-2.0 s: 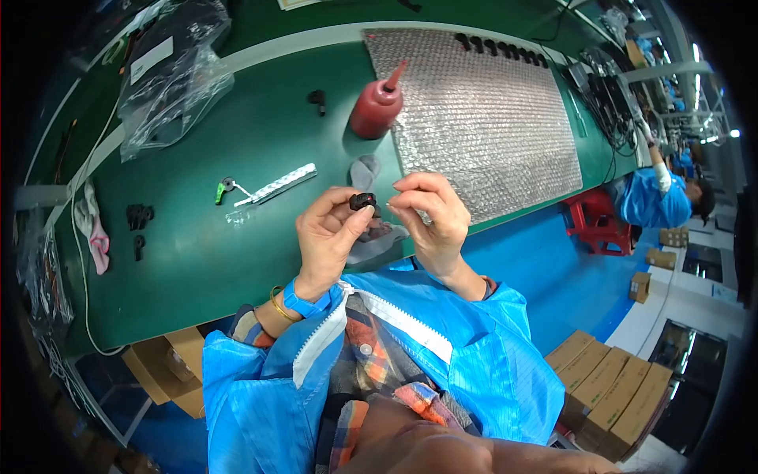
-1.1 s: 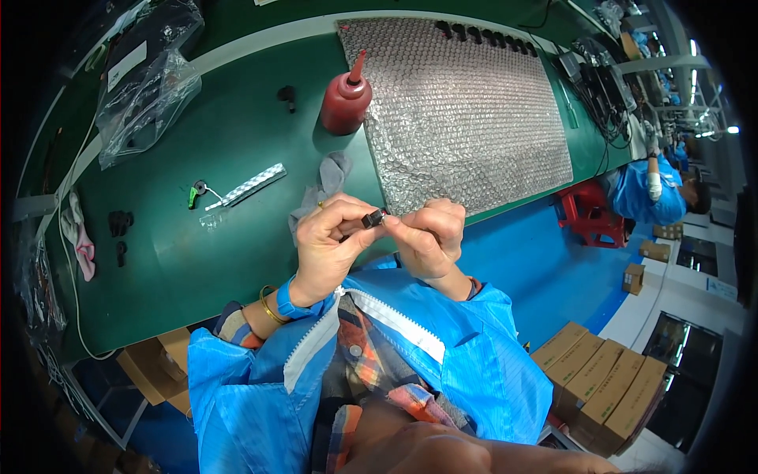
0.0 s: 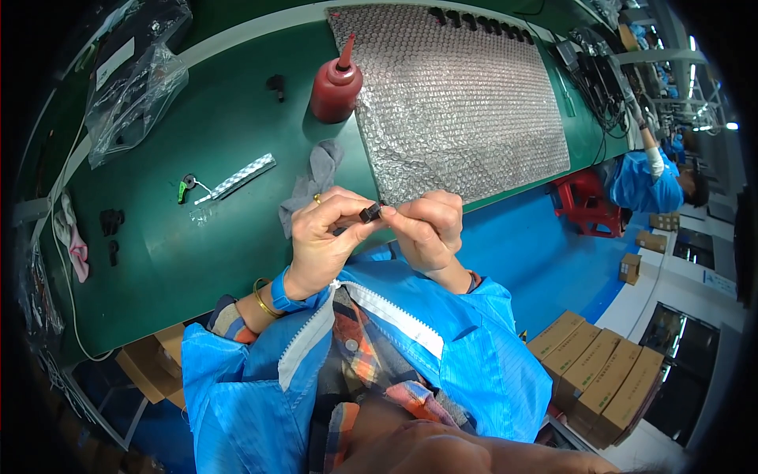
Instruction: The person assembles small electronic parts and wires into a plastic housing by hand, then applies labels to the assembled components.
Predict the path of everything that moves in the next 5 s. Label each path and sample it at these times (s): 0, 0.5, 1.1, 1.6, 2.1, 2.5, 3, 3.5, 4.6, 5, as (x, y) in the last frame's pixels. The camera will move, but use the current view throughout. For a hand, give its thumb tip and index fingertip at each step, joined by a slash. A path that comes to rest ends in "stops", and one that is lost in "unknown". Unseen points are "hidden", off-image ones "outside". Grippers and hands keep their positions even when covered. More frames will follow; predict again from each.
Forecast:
black plastic housing: (370, 213) (367, 218) (369, 220) (363, 224) (366, 224) (366, 222) (357, 221) (357, 217) (351, 210) (346, 219)
left hand: (378, 223)/(375, 214) (376, 229)/(374, 217) (375, 230)/(371, 217) (368, 233)/(367, 217) (372, 234)/(371, 220) (374, 231)/(373, 216) (365, 227)/(362, 214) (358, 228)/(359, 211) (354, 225)/(349, 212) (355, 229)/(349, 218)
right hand: (383, 214)/(382, 213) (377, 218)/(380, 218) (374, 216)/(379, 218) (374, 223)/(374, 222) (374, 222)/(377, 222) (374, 219)/(379, 218) (368, 218)/(367, 217) (379, 218)/(378, 201) (366, 192)/(361, 196) (356, 213)/(357, 213)

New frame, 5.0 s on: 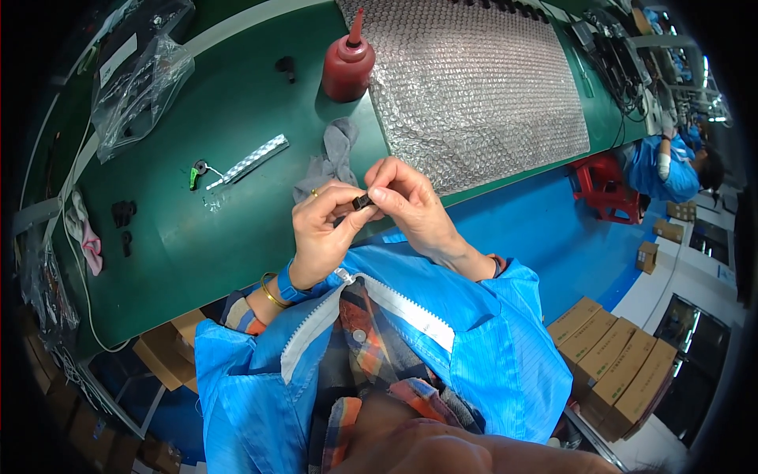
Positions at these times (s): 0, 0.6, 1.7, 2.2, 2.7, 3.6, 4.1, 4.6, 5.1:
black plastic housing: (362, 201) (362, 195) (364, 204) (359, 198) (332, 193) (300, 179) (314, 196) (316, 191) (321, 199)
grey cloth: (333, 161) (333, 161) (333, 161) (333, 161) (333, 161) (320, 182) (340, 171) (319, 157) (319, 157)
left hand: (371, 211)/(365, 200) (367, 211)/(360, 195) (360, 213)/(367, 198) (357, 209)/(363, 193) (331, 203)/(332, 185) (311, 192)/(306, 172) (314, 205)/(312, 186) (331, 200)/(327, 186) (336, 204)/(330, 194)
right hand: (372, 195)/(374, 195) (378, 178)/(370, 191) (378, 185)/(372, 185) (382, 194)/(371, 190) (380, 152)/(370, 142) (312, 188)/(310, 180) (346, 148)/(352, 141) (323, 188)/(321, 179) (324, 187)/(322, 169)

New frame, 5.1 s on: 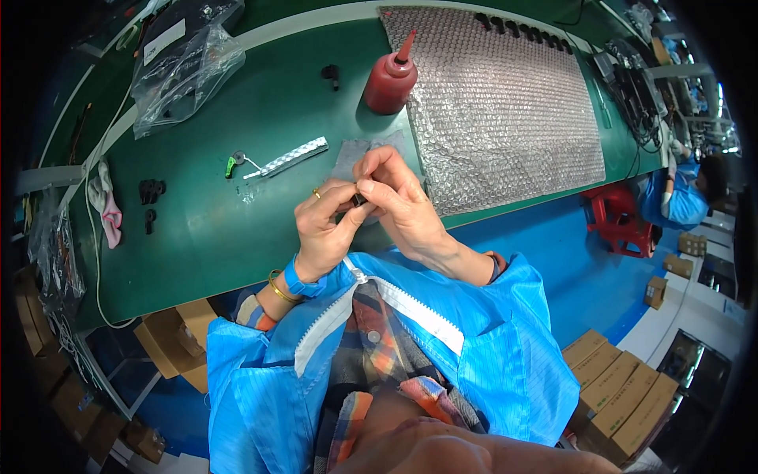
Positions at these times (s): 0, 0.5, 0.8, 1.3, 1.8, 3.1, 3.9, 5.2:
black plastic housing: (358, 199) (370, 193) (376, 194) (352, 189) (338, 183) (351, 190) (354, 189) (359, 190)
grey cloth: (358, 160) (358, 160) (358, 160) (358, 160) (365, 186) (350, 169) (360, 170) (369, 177)
left hand: (369, 206)/(365, 196) (373, 207)/(370, 195) (378, 209)/(374, 202) (357, 203)/(354, 196) (342, 194)/(338, 188) (361, 201)/(355, 192) (362, 202)/(355, 197) (364, 203)/(359, 198)
right hand: (363, 187)/(362, 171) (383, 172)/(367, 165) (385, 178)/(370, 173) (395, 155)/(383, 157) (360, 161)/(372, 155) (359, 179)/(364, 173) (365, 186)/(378, 181) (376, 184)/(387, 183)

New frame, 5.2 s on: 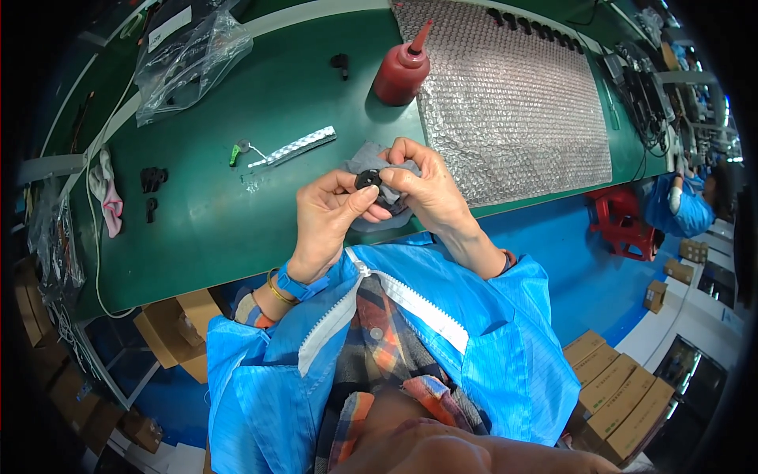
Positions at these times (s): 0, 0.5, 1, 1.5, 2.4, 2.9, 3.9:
black plastic housing: (368, 181) (366, 179) (367, 187) (363, 183) (366, 185) (372, 192) (348, 199)
right hand: (386, 175)/(397, 175) (388, 171)/(393, 169) (374, 179)/(376, 174) (389, 163)/(388, 162) (384, 175)/(379, 172) (377, 176)/(379, 178) (359, 190)/(337, 183)

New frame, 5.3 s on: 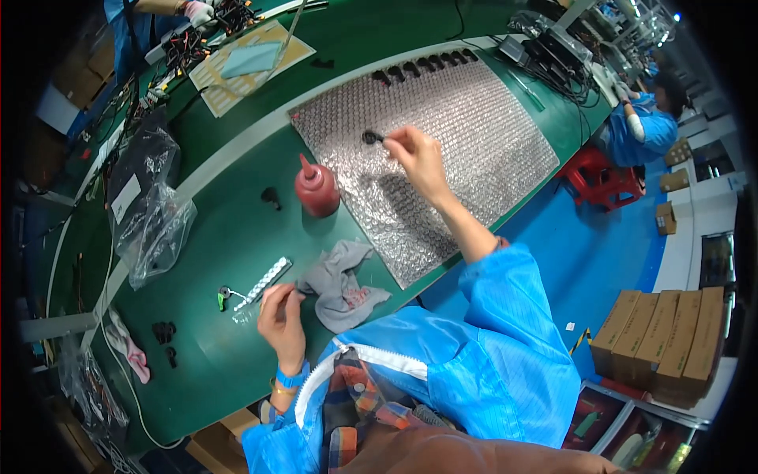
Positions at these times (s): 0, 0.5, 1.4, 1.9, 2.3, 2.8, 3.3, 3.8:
black plastic housing: (373, 137) (364, 84) (357, 86) stops
black plastic housing: (169, 329) (169, 329) (169, 329) (169, 329) (170, 325) (316, 321) (335, 295) (334, 293)
left hand: (296, 297)/(294, 289) (284, 311)/(283, 304) (190, 335)/(183, 329) (168, 342)/(162, 335) (176, 334)/(169, 326) (317, 330)/(316, 310) (330, 302)/(330, 286) (328, 301)/(329, 287)
right hand: (386, 147)/(386, 144) (373, 91)/(380, 93) (401, 110)/(399, 126) (331, 196)/(306, 222) (339, 217)/(311, 253) (338, 248)/(334, 232) (348, 242)/(355, 239) (368, 219)/(377, 224)

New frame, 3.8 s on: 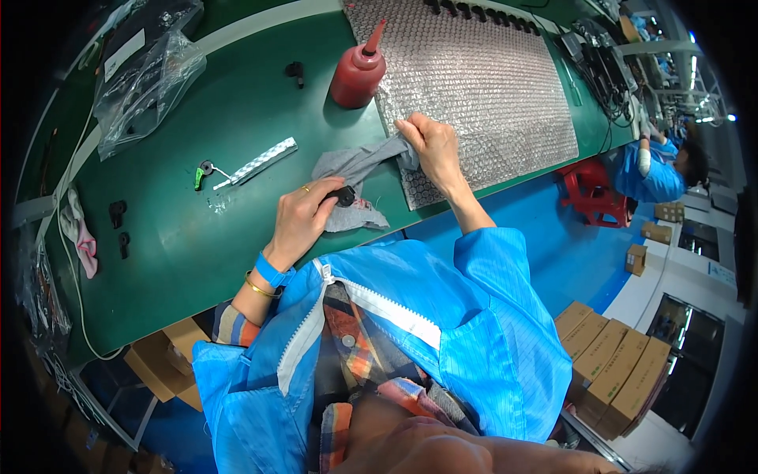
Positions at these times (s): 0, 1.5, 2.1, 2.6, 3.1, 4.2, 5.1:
black plastic housing: (342, 196) (334, 189) (335, 188) (335, 188) hidden (320, 174) (246, 216)
right hand: (401, 129)/(407, 137) (475, 120)/(454, 155) (480, 130)/(455, 160) (484, 136)/(459, 158) (488, 135)/(463, 157) (326, 201)/(331, 182) (276, 172)/(281, 168)

